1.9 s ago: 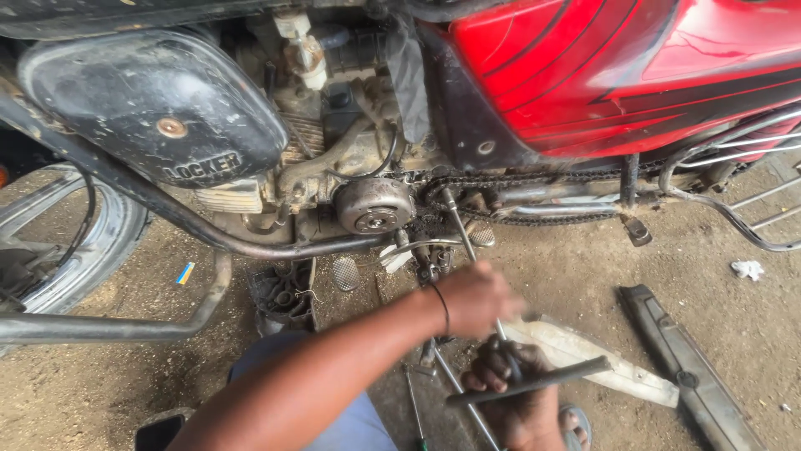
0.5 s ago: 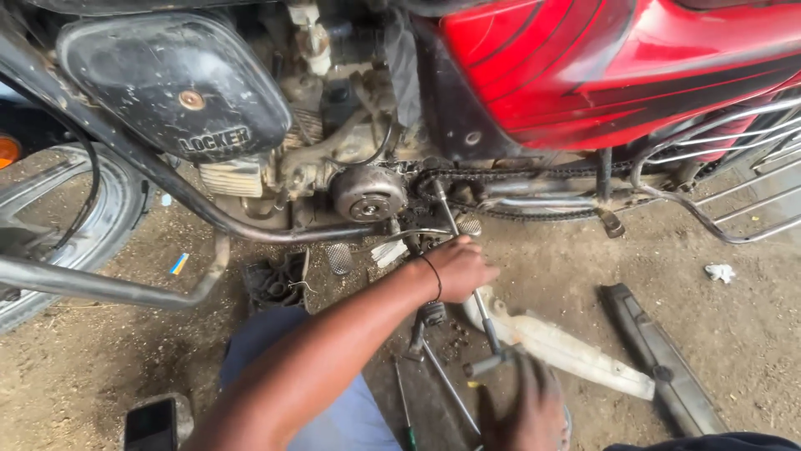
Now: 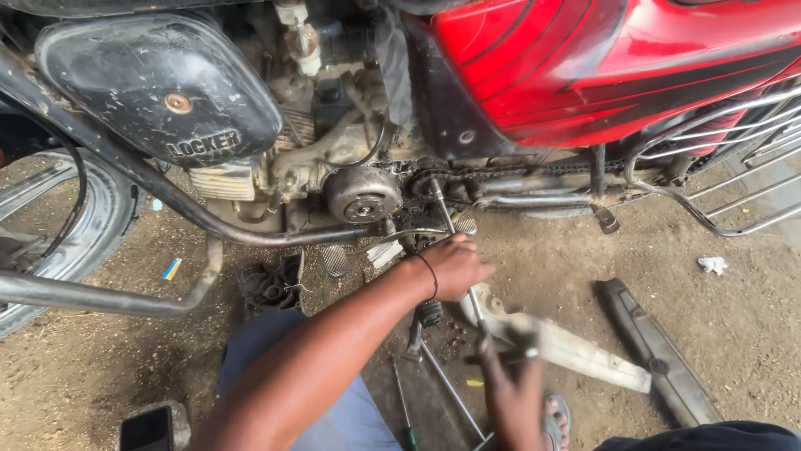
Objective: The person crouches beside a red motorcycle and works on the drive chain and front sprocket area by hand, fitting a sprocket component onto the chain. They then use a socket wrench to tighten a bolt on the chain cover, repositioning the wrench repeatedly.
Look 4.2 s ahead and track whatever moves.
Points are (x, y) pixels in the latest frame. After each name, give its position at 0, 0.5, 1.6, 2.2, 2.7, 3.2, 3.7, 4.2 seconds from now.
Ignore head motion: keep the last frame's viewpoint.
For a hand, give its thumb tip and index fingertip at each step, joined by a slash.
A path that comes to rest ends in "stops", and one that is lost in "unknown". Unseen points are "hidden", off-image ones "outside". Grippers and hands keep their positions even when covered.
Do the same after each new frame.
T-handle socket wrench: (471, 288) (473, 287) (457, 266) (442, 272) (444, 279) (450, 278) (459, 293) (452, 292)
metal heel-toe gear shift lever: (400, 234) (400, 234) (400, 234) (384, 229) (381, 237) (385, 236) (390, 244) (390, 241)
left hand: (466, 283)/(472, 280) (459, 277)/(475, 275) (391, 253)/(381, 237) (318, 232)/(318, 246) (317, 239)/(316, 249) (316, 244)/(322, 260) (327, 248)/(317, 258) (395, 324)/(402, 322)
right hand: (495, 355)/(540, 329) (480, 379)/(477, 329) (486, 359)/(466, 334) (462, 367)/(446, 345) (454, 366)/(448, 354) (466, 371)/(460, 357) (457, 382)/(459, 372) (445, 387)/(454, 378)

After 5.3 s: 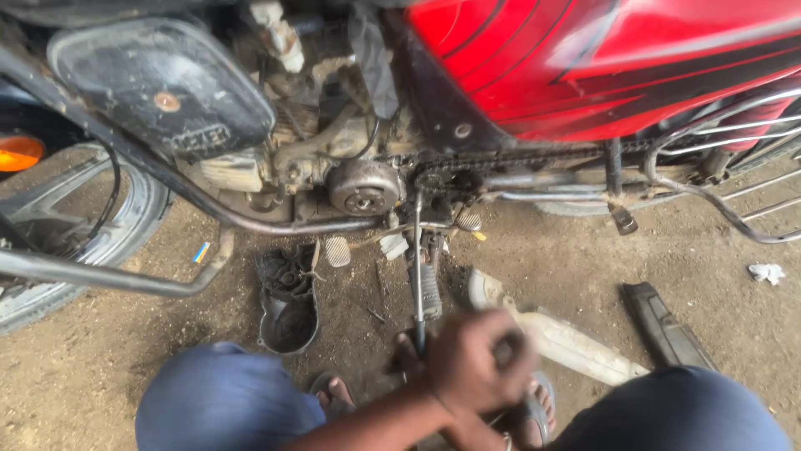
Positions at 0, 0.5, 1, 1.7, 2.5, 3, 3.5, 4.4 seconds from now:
T-handle socket wrench: (418, 283) (446, 280) (464, 267) (464, 262) (454, 263) stops
left hand: (520, 341)/(499, 354) (446, 244)/(445, 255) (456, 207)/(449, 190) (462, 249)/(466, 261) (469, 313)/(473, 311) (470, 316)/(473, 314) (472, 287)/(475, 295) (440, 179)/(448, 181)
right hand: (409, 346)/(404, 342) (443, 346)/(448, 335) (478, 335)/(481, 326) (475, 321)/(479, 313) (456, 347)/(458, 322) (454, 349)/(457, 327) (454, 345)/(458, 324) (469, 328)/(475, 308)

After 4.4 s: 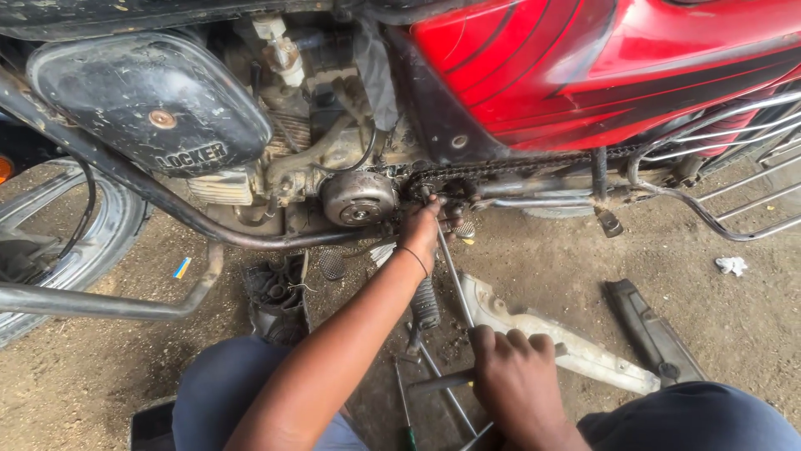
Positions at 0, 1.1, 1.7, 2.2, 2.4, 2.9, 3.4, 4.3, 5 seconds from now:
T-handle socket wrench: (457, 287) (454, 274) (451, 276) (452, 273) (454, 270) (458, 275) (460, 275) (455, 267) (452, 269)
left hand: (437, 201)/(446, 202) (458, 235)/(466, 235) (456, 231)/(461, 233) (454, 225)/(458, 225) (454, 225)/(457, 225) (455, 223)/(459, 225) (457, 217)/(461, 223) (451, 335)/(451, 372) (467, 362)/(439, 379)
right hand: (476, 360)/(482, 339) (492, 440)/(507, 415) (490, 361)/(502, 339) (489, 367)/(473, 371) (473, 379)/(473, 368) (464, 388)/(470, 354) (482, 352)/(479, 322) (488, 365)/(475, 346) (474, 363)/(461, 348)

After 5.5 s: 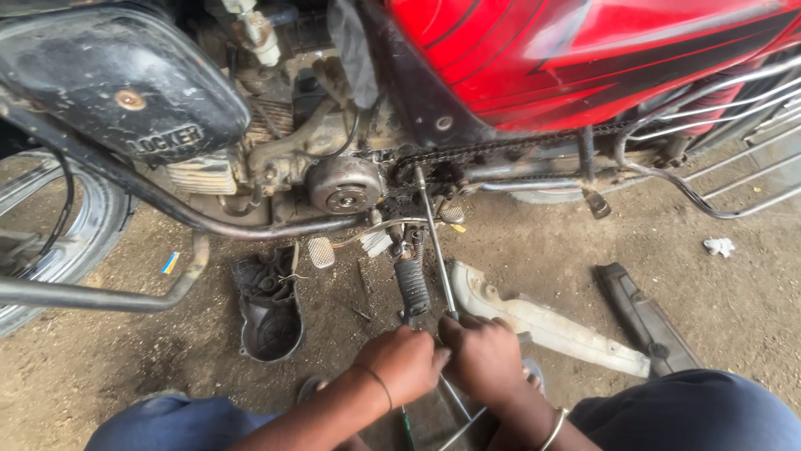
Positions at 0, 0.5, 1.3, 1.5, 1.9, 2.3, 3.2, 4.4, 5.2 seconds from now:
T-handle socket wrench: (439, 257) (438, 260) (447, 261) (449, 260) (453, 261) (451, 261) (451, 263) (456, 267) (449, 269)
left hand: (448, 354)/(425, 367) (446, 329)/(439, 328) (454, 326)/(441, 345) (463, 328)/(448, 349) (484, 328)/(465, 350) (491, 323)/(478, 344) (498, 325)/(485, 341) (449, 313)/(446, 328) (418, 192)/(440, 208)
right hand: (449, 354)/(448, 334) (450, 356)/(450, 344) (448, 358)/(458, 346) (447, 354)/(452, 343) (447, 350)/(454, 351) (455, 349)/(459, 354) (457, 347)/(463, 352) (470, 354)/(470, 345) (460, 352)/(463, 345)

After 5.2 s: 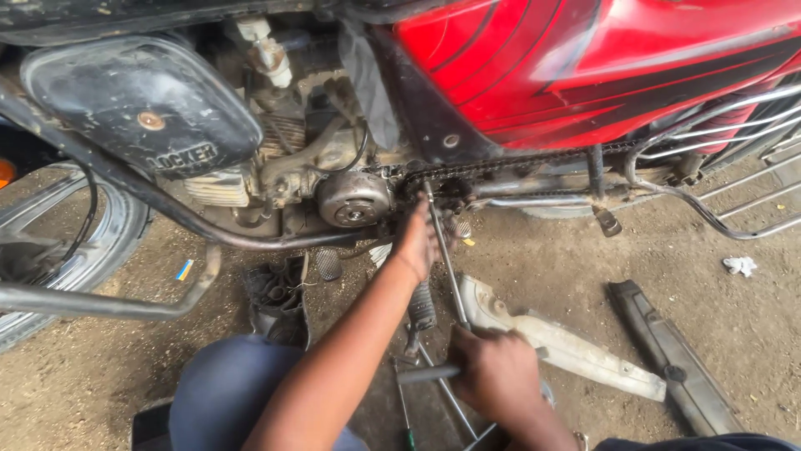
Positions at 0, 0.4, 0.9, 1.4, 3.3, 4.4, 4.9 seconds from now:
T-handle socket wrench: (451, 276) (453, 274) (453, 276) (451, 275) (472, 279) (459, 278) (457, 280)
left hand: (423, 198)/(445, 215) (447, 238)/(458, 250) (443, 244)/(457, 254) (389, 328)/(407, 350) (560, 303)/(544, 314) (460, 324)/(457, 341) (453, 272)/(453, 288)
right hand: (458, 359)/(460, 352) (445, 366)/(458, 363) (442, 362)/(460, 362) (456, 359)/(461, 348) unknown

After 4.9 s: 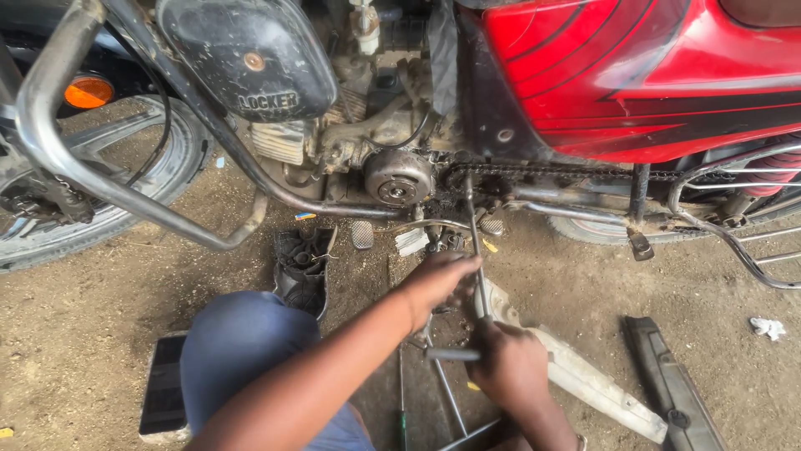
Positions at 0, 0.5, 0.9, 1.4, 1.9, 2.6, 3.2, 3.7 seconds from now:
left hand: (479, 260)/(475, 277) (482, 222)/(486, 224) (475, 232)/(474, 219) (468, 346)/(436, 352) (480, 351)/(462, 338) (471, 348)/(469, 338) (480, 351)/(464, 341) (480, 352)/(465, 344)
right hand: (474, 345)/(478, 342) (478, 347)/(481, 341) (473, 345)/(476, 341) (459, 342)/(462, 335) (457, 347)/(463, 337) (450, 353)/(460, 343) (479, 356)/(479, 335) (494, 357)/(489, 336)

